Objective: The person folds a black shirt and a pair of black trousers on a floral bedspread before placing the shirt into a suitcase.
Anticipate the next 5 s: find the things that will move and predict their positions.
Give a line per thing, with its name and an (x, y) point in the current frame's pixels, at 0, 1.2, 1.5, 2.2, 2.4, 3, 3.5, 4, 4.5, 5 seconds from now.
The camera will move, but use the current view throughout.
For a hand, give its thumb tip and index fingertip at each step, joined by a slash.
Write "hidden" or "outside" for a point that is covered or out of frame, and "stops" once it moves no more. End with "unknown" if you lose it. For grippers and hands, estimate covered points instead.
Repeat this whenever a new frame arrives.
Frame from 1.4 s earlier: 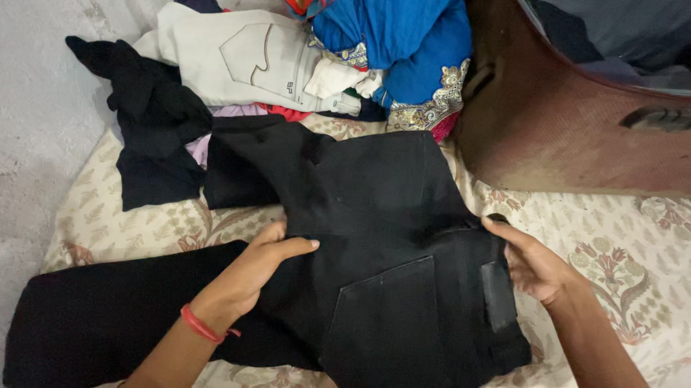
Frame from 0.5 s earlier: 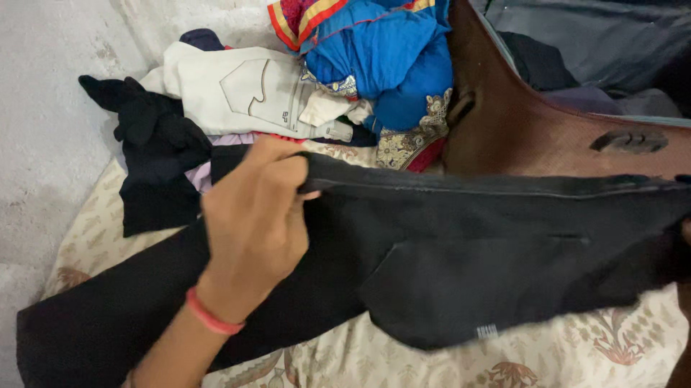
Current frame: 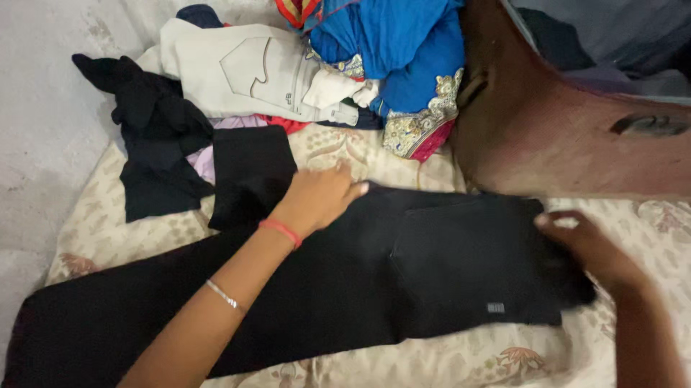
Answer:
black trousers: (340, 275) (337, 278) (331, 275) (322, 286) (314, 278) (332, 250) (316, 248) (307, 253) (310, 243) (312, 236)
left hand: (367, 179)/(347, 158) (221, 222)/(207, 202) (166, 232)/(171, 221) (166, 280)/(152, 266) (137, 286)/(113, 276) (124, 245)/(103, 234) (105, 231)/(95, 219) (163, 264)/(134, 222) (163, 277)/(185, 225) (192, 279)/(160, 225)
right hand: (545, 218)/(559, 214) (249, 306)/(240, 277) (270, 289)/(262, 269) (337, 213)/(334, 198) (368, 199)/(362, 186) (347, 181)/(357, 171) (333, 185)/(331, 173) (307, 213)/(310, 204) (320, 303)/(307, 245) (315, 296)/(312, 251)

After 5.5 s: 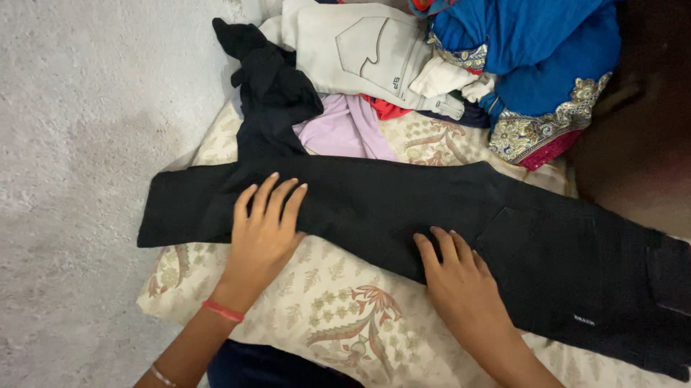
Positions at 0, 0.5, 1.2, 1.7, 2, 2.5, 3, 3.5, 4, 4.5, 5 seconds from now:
black trousers: (416, 219) (389, 251) (372, 243) (381, 254) (380, 251) (400, 255) (441, 265) (421, 260) (428, 267) (403, 259) (415, 265)
left hand: (302, 236)/(301, 189) (217, 246)/(238, 220) (420, 328)/(452, 274) (430, 353)/(448, 276) (410, 329)/(453, 279) (433, 362)/(455, 292) (441, 356)/(450, 286) (300, 260)/(277, 219) (185, 221)/(144, 219) (142, 211)/(133, 209) (154, 210)/(138, 217)
right hand: (434, 277)/(420, 231) (430, 344)/(415, 282) (622, 289)/(659, 290) (626, 336)/(652, 347) (633, 316)/(661, 332) (663, 313)/(674, 306) (587, 284)/(634, 244) (396, 313)/(410, 251) (284, 289)/(293, 231) (282, 276)/(284, 233) (306, 224)/(311, 208)

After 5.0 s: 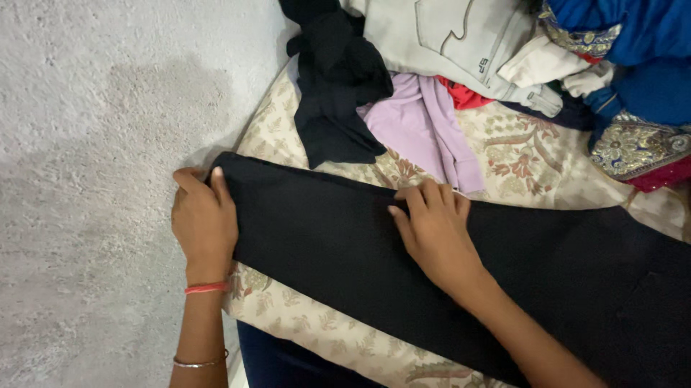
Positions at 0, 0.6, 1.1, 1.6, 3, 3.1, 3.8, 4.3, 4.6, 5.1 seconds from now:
black trousers: (529, 286) (533, 285) (536, 280) (546, 291) outside outside outside (544, 274) (539, 296) (569, 201)
left hand: (218, 172)/(200, 177) (230, 164)/(211, 177) (208, 176)/(202, 178) (295, 223)/(250, 181) (537, 357)/(606, 300) (532, 349)/(597, 298) (544, 342)/(603, 269) (372, 276)/(388, 221) (361, 298)/(386, 238) (340, 210)/(339, 156)
right hand: (393, 213)/(401, 195) (392, 199)/(397, 182) (371, 229)/(367, 195) (389, 213)/(386, 191) outside outside outside outside outside outside

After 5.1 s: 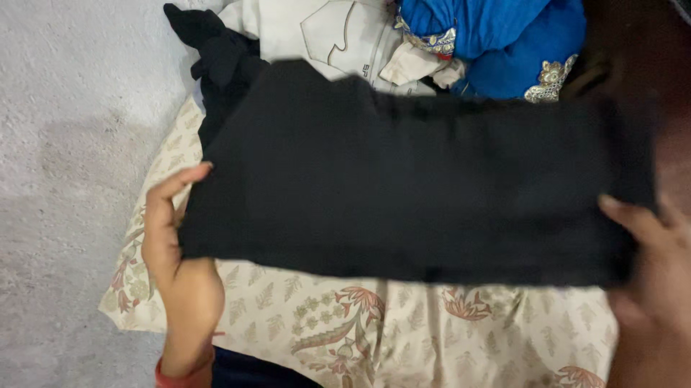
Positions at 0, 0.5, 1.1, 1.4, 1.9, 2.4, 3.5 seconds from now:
black trousers: (410, 185) (382, 195) stops
left hand: (218, 227)/(208, 180) (260, 248)/(227, 204) (303, 314)/(283, 271) (314, 330)/(307, 320) (331, 243)/(331, 220) (325, 173)/(296, 134) (306, 150)/(267, 127)
right hand: (601, 210)/(595, 192) (498, 249)/(539, 214) (444, 338)/(455, 288) (416, 335)/(419, 321) (428, 235)/(420, 213) (416, 181)/(440, 142) (380, 163)/(396, 125)

